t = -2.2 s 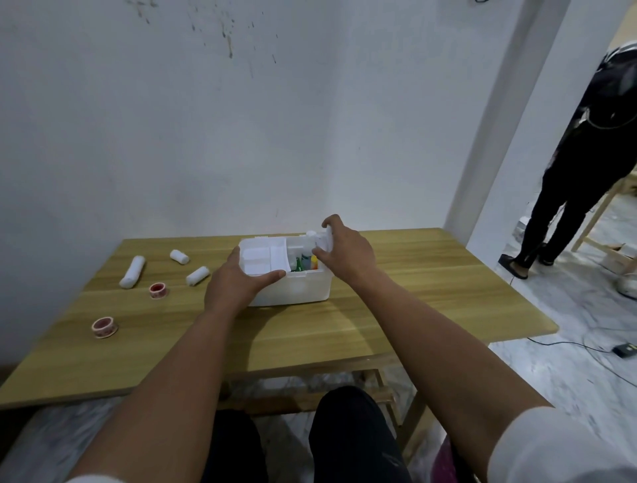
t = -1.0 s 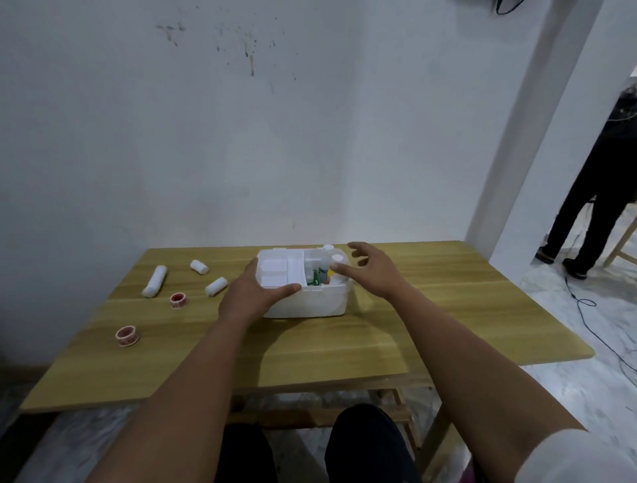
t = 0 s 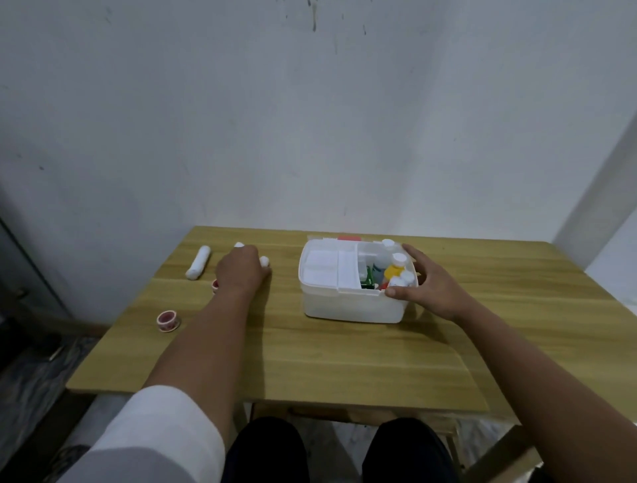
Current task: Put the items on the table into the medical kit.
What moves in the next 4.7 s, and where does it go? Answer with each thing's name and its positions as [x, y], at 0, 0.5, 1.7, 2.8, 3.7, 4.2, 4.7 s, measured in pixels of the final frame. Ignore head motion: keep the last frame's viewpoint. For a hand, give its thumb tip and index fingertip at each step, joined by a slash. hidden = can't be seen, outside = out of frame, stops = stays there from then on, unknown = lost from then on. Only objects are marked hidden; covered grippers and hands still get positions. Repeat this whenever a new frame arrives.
small white gauze roll: [263, 263] [259, 249] hidden [325, 257] stops
long white bandage roll: [198, 262] [198, 262] [198, 262] hidden [274, 214] [308, 238] [346, 265]
left hand: [264, 261]/[252, 267] [259, 249]/[245, 251] [333, 262]/[324, 246] [224, 245]/[224, 248] [278, 224]/[263, 227] [346, 256]/[339, 254] [258, 245]/[251, 251]

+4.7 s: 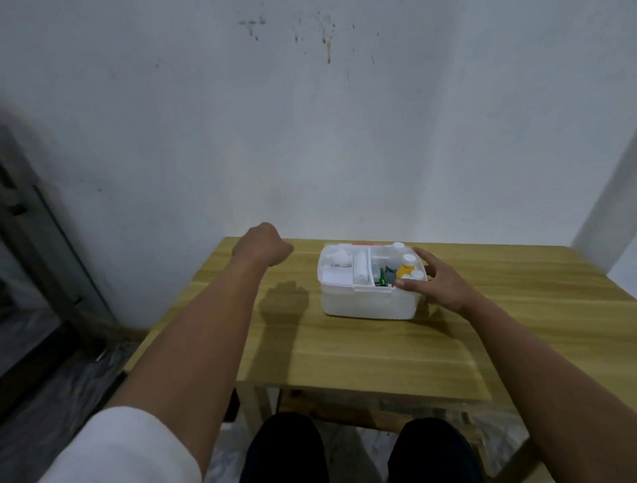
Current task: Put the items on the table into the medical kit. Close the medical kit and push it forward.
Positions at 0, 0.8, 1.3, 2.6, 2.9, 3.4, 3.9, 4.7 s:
red and white tape roll: [215, 313] [227, 307] hidden hidden hidden [331, 280] [331, 280] hidden
red and white tape roll: [249, 288] [249, 288] [255, 285] [343, 267] [341, 269] [343, 275] [343, 275] hidden
left hand: [282, 250]/[276, 256] [234, 311]/[220, 312] [260, 290]/[248, 292] [348, 267]/[343, 262] [347, 273]/[340, 270] [324, 236]/[325, 254] [329, 203]/[329, 227] [357, 290]/[332, 250]
right hand: [395, 286]/[411, 248] [394, 287]/[408, 248] [396, 287]/[411, 249] [396, 287]/[413, 249] [397, 286]/[414, 250] [421, 232]/[411, 251] [408, 214]/[402, 231] [373, 294]/[403, 254]

